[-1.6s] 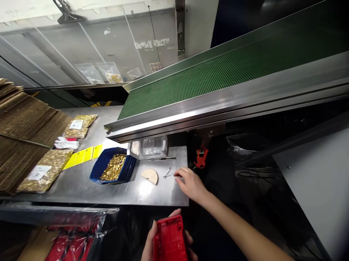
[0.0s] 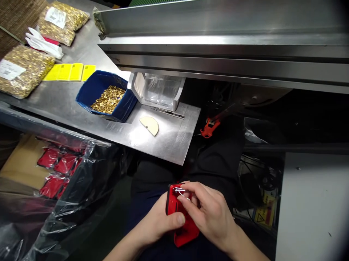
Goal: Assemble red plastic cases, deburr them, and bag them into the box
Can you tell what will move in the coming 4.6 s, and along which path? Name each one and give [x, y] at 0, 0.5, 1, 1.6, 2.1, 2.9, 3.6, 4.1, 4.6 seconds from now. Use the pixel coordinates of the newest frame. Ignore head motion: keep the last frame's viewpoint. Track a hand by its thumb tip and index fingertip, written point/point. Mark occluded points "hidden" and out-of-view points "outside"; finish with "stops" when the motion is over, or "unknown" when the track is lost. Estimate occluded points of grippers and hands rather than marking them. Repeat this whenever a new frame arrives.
red plastic case with black trim: [182, 215] [184, 217] [183, 217] [180, 214] [182, 213] [183, 212] [178, 212] [180, 218] [173, 220]
metal nail clipper: [182, 192] [183, 193] [184, 193] [187, 156] [185, 191] [183, 188] [186, 155] [174, 145] [168, 139]
left hand: [189, 217]/[195, 202] [191, 220]/[197, 198] [188, 215]/[194, 197] [173, 207]/[183, 183] [179, 209]/[188, 188] [182, 206]/[188, 188] [183, 250]/[183, 185] outside/[181, 188] outside/[188, 193]
right hand: [183, 197]/[180, 191] [185, 198]/[180, 192] [185, 197]/[181, 196] [185, 159]/[186, 156] [186, 198]/[181, 190] [185, 193]/[180, 189] [184, 160]/[185, 156] [172, 151]/[175, 145] [171, 193]/[167, 196]

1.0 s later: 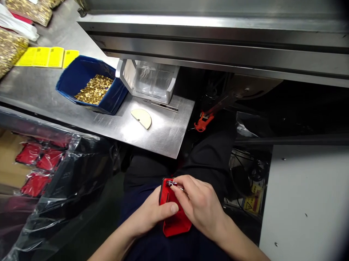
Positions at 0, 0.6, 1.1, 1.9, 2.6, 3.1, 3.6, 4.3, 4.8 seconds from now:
red plastic case with black trim: [174, 208] [172, 205] [173, 204] [175, 203] [170, 204] [171, 209] [164, 211] [165, 221] [162, 220]
metal nail clipper: [176, 185] [180, 149] [177, 183] [175, 181] [179, 149] [167, 139] [161, 133] stops
left hand: [179, 206]/[186, 189] [164, 198]/[176, 176] [170, 201]/[181, 180] [174, 197]/[181, 181] [173, 239]/[175, 178] outside/[173, 181] [180, 249]/[180, 185] outside/[177, 195] outside/[179, 192]
right hand: [177, 188]/[173, 187] [177, 153]/[179, 150] [178, 189]/[173, 182] [177, 185]/[172, 181] [177, 153]/[178, 149] [164, 144]/[168, 138] [162, 185]/[158, 188] [187, 191]/[179, 186] [181, 206]/[172, 202]

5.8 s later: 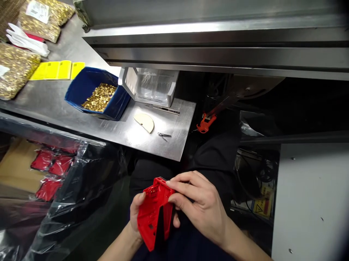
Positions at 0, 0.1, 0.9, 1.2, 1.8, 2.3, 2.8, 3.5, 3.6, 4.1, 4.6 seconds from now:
red plastic case with black trim: [155, 213] [157, 207] [177, 175] [173, 174] [170, 174] [177, 185] [173, 175] [169, 185] [169, 185] [171, 181] [161, 184]
left hand: [146, 193]/[174, 200] [146, 188]/[171, 191] [160, 172]/[176, 164] [176, 185]/[167, 157] [171, 184]/[163, 159] [181, 200]/[164, 164] [172, 191]/[162, 157] [156, 174]/[165, 161] [158, 174]/[163, 158] [167, 186]/[159, 160] [171, 201]/[160, 164]
right hand: [171, 194]/[166, 184] [173, 188]/[168, 181] [191, 165]/[185, 172] [188, 169]/[183, 174] [184, 177]/[181, 179] [180, 192]/[175, 188] [175, 193]/[173, 193] [170, 193]/[164, 189] [170, 193]/[164, 187] [171, 192]/[166, 186] [163, 181]/[158, 182]

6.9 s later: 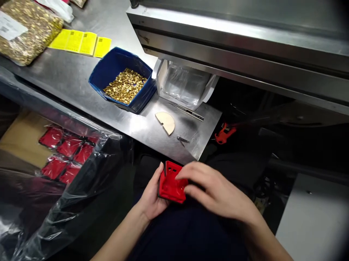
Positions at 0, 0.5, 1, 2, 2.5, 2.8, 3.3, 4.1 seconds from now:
red plastic case with black trim: [173, 182] [173, 175] [171, 195] [137, 203] [153, 206] [160, 218] [163, 219] [162, 215]
beige half-round deburring pad: [166, 122] [166, 122] [166, 122] [161, 121] [186, 202] [175, 227] [179, 210] [174, 207]
left hand: [164, 165]/[180, 171] [154, 169]/[172, 173] [152, 168]/[170, 164] [114, 189]/[143, 172] [143, 184]/[161, 176] [151, 188]/[169, 185] [159, 189]/[171, 188] [158, 187]/[170, 189]
right hand: [188, 188]/[178, 180] [182, 172]/[177, 171] [179, 173]/[173, 180] [157, 126]/[164, 116] [184, 209]/[182, 196] [183, 236]/[177, 229] [185, 227]/[183, 223] [181, 222]/[183, 221]

